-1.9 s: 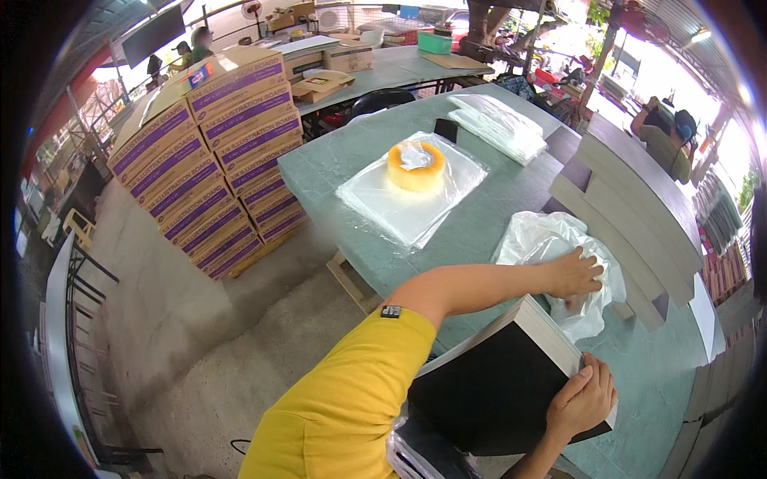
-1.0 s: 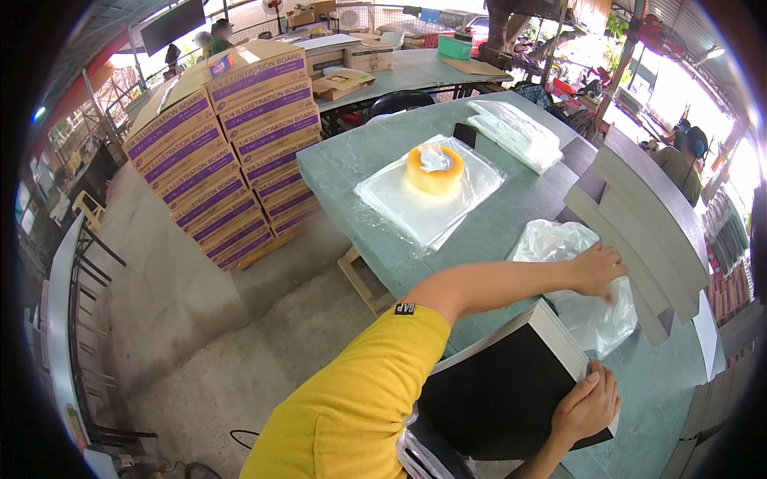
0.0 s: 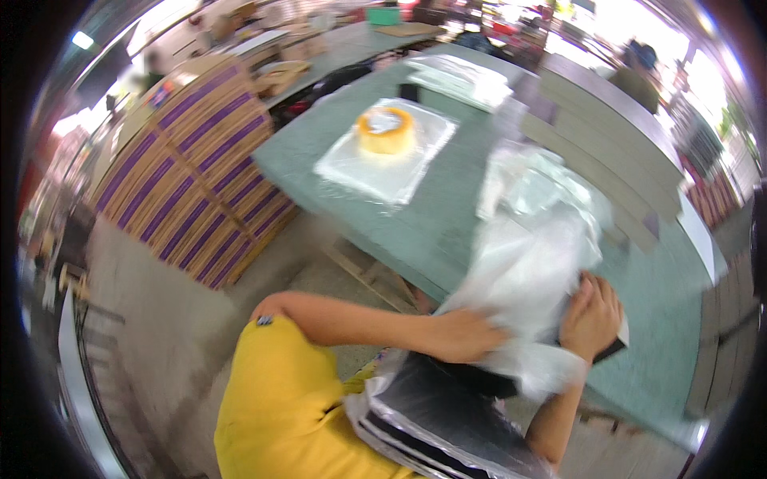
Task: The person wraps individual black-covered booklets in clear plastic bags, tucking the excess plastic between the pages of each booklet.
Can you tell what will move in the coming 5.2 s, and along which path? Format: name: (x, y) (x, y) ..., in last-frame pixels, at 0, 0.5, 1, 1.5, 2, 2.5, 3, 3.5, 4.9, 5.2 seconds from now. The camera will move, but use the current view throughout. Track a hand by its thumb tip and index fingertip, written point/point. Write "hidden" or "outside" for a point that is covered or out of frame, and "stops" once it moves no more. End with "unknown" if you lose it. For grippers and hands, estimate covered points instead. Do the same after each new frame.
bunch of clear plastic bags: (527, 293) (468, 351) (522, 353) (560, 331) (533, 311) (526, 310) (409, 298) (416, 276) (484, 302) (481, 297)
clear plastic bag: hidden hidden hidden hidden hidden hidden (567, 374) (547, 391) (522, 390) (520, 386)
left hand: (491, 357)/(510, 337) (454, 382)/(457, 372) (514, 348)/(516, 334) (532, 342)/(531, 324) (529, 341)/(536, 320) (517, 370)/(528, 338) (400, 218)/(412, 214) (410, 239)/(397, 242) (530, 369)/(521, 357) (531, 367)/(530, 348)
right hand: (575, 283)/(595, 279) (457, 406)/(465, 381) (582, 394)/(581, 381) (575, 367)/(573, 361) (556, 381)/(549, 377) (566, 370)/(552, 374) (611, 386)/(599, 385) (593, 388)/(575, 401) (573, 358)/(557, 364) (567, 365)/(553, 368)

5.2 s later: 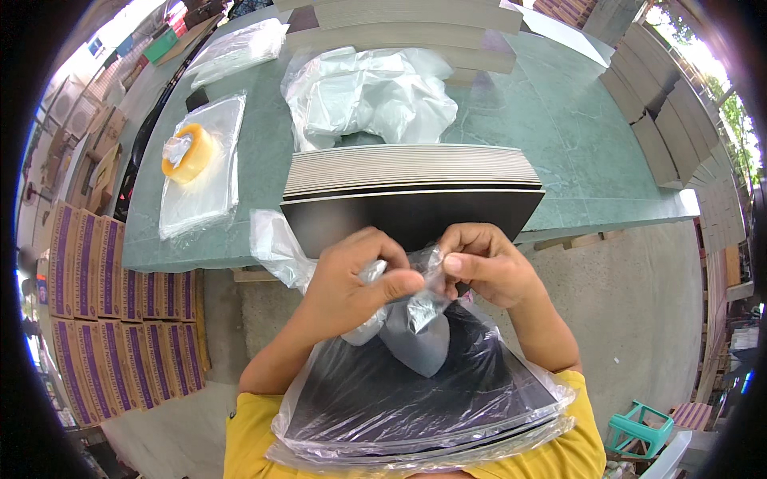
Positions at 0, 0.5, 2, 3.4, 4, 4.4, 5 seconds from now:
bunch of clear plastic bags: (300, 266) (290, 258) (367, 303) (203, 206) (250, 287) (215, 258) (233, 278)
clear plastic bag: (417, 314) (418, 311) (413, 294) (420, 275) (414, 242) (407, 265) (417, 287)
black and white board: (410, 219) (410, 219) (410, 219) (410, 219) (418, 270) (408, 280) (411, 295)
left hand: (415, 286)/(399, 267) (406, 268)/(395, 234) (349, 261)/(369, 270) (292, 295)/(286, 286) (257, 240)/(257, 199) (270, 272)/(284, 232) (285, 276)/(285, 252)
right hand: (452, 257)/(442, 268) (442, 280)/(444, 286) (397, 373)/(398, 359) (516, 335)/(524, 326) (555, 229)/(545, 173) (563, 254)/(545, 215) (541, 271)/(526, 247)

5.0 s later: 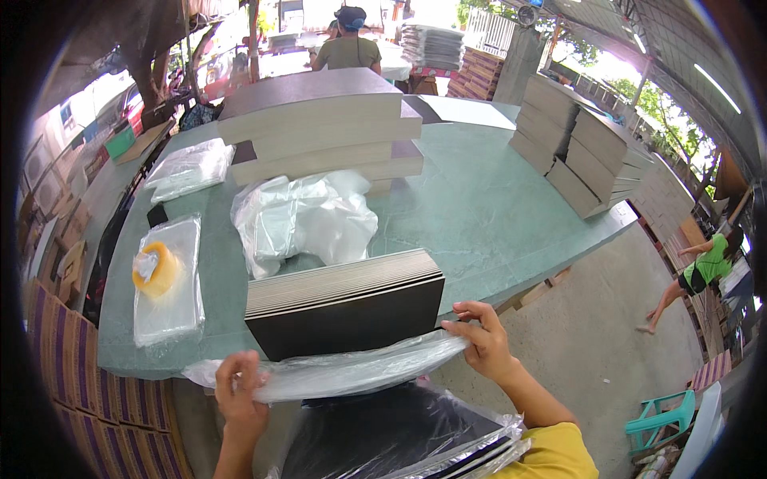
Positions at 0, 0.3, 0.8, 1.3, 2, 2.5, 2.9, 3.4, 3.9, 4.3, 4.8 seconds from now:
bunch of clear plastic bags: (216, 376) (228, 363) (216, 362) (221, 372) (230, 373) (245, 429) (258, 424) (269, 420) (284, 397) (357, 346) (327, 362)
clear plastic bag: (357, 369) (362, 335) (366, 371) (370, 384) (377, 373) (367, 393) (377, 432) (395, 447) stops
black and white board: (357, 377) (361, 360) (364, 367) (364, 376) (372, 369) (372, 392) (376, 432) (395, 446) stops
left hand: (256, 375)/(255, 355) (253, 359)/(267, 325) (257, 378)/(250, 361) (259, 394)/(249, 379) (270, 409)/(266, 394) (238, 413)/(237, 398) (308, 407)/(311, 404) (263, 402)/(265, 401) (361, 412)/(362, 402) (359, 391)/(329, 339) (325, 385)/(307, 346)
right hand: (468, 337)/(445, 322) (463, 307)/(442, 279) (471, 338)/(455, 310) (464, 353)/(461, 325) (455, 333)/(453, 319) (472, 365)/(458, 347) (419, 385)/(416, 386) (475, 359)/(458, 372) (386, 420)/(381, 410) (407, 380)/(362, 333) (414, 376)/(376, 335)

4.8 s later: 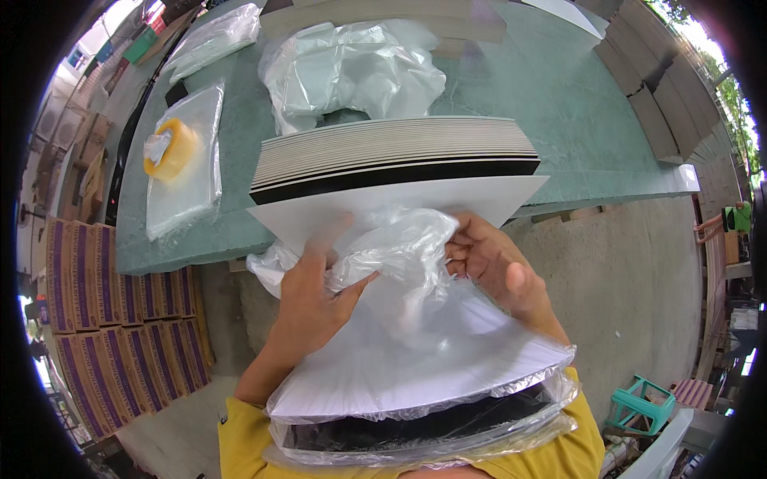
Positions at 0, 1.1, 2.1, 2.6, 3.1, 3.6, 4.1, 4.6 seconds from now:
bunch of clear plastic bags: (366, 254) (356, 272) (229, 272) (262, 256) (256, 256) (255, 257) (256, 265) (251, 276)
clear plastic bag: hidden (416, 293) (401, 290) (418, 270) (414, 260) (412, 265) (399, 264) (362, 248)
left hand: (358, 280)/(340, 228) (386, 290)/(383, 244) (343, 349)/(347, 326) (391, 277)/(387, 226) (371, 257)/(367, 225) (383, 267)/(380, 234) (270, 298)/(279, 305) (249, 240)/(252, 245)
right hand: (485, 299)/(438, 224) (432, 267)/(437, 267) (443, 263)/(430, 265) (456, 292)/(419, 246) (468, 304)/(428, 254) (428, 256)/(429, 253) (450, 265)/(451, 265) (478, 202)/(469, 248)

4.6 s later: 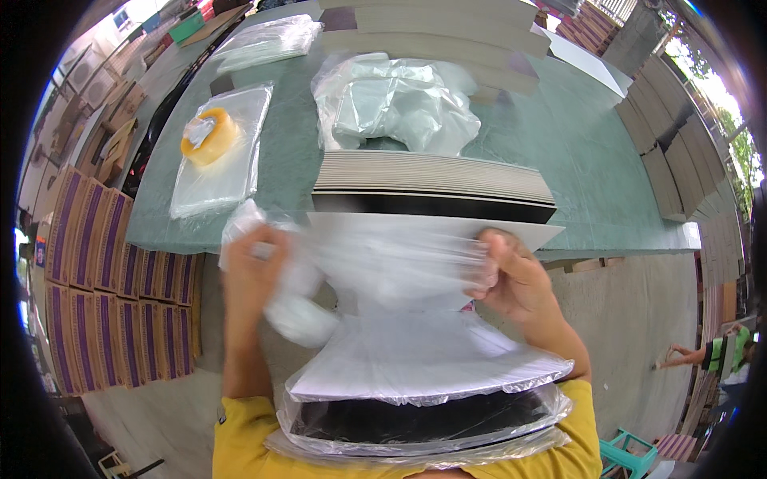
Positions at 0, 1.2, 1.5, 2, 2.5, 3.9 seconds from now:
bunch of clear plastic bags: (278, 275) (297, 301) (290, 299) (328, 361) (305, 295) (268, 349)
clear plastic bag: (395, 263) (428, 317) (442, 327) (445, 339) (475, 296) (380, 297)
left hand: (283, 240)/(283, 246) (431, 269)/(422, 259) (430, 311)/(420, 308) (405, 330)/(429, 307) (404, 362)/(408, 343) (244, 276)/(247, 281)
right hand: (505, 235)/(491, 274) (469, 298)/(494, 292) (510, 293)/(504, 287) (512, 351)/(498, 345) (524, 296)/(523, 278) (581, 281)/(586, 249)

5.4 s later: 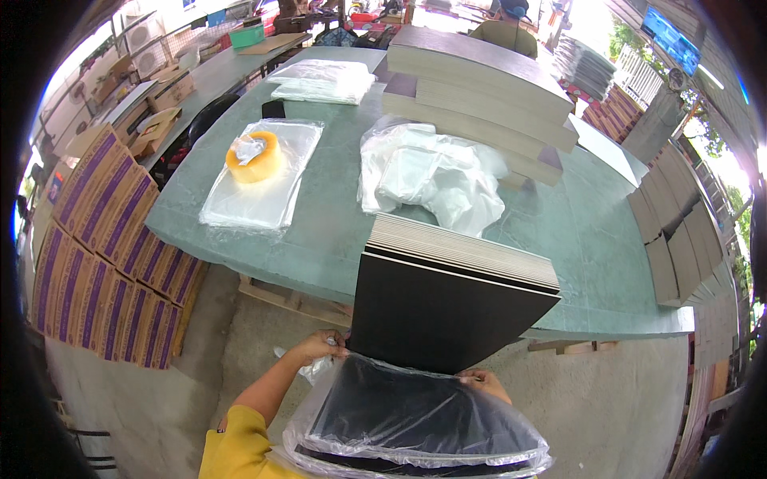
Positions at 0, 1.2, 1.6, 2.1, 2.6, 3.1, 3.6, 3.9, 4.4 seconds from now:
bunch of clear plastic bags: (314, 365) (298, 337) (399, 328) (420, 337) (419, 352) (389, 339) (336, 352) (360, 355) (348, 334)
clear plastic bag: (413, 413) (410, 429) (425, 444) stops
clear plastic bag: hidden hidden hidden hidden hidden (479, 350) (464, 335) (467, 361) (453, 363)
black and white board: (413, 413) (410, 429) (423, 442) stops
left hand: (346, 355)/(342, 348) (397, 386)/(400, 380) (468, 383)/(485, 297) (409, 322)/(406, 287) (447, 353)/(444, 299) (368, 319)/(373, 302) (298, 302)/(306, 294) (448, 387)/(437, 358) (448, 356)/(433, 346)
right hand: (462, 380)/(459, 381) (423, 394)/(416, 384) (443, 343)/(435, 309) (455, 373)/(454, 349) (444, 329)/(451, 350) (522, 332)/(509, 336) (494, 344)/(486, 356) (474, 358)/(475, 351) (465, 347)/(459, 343)

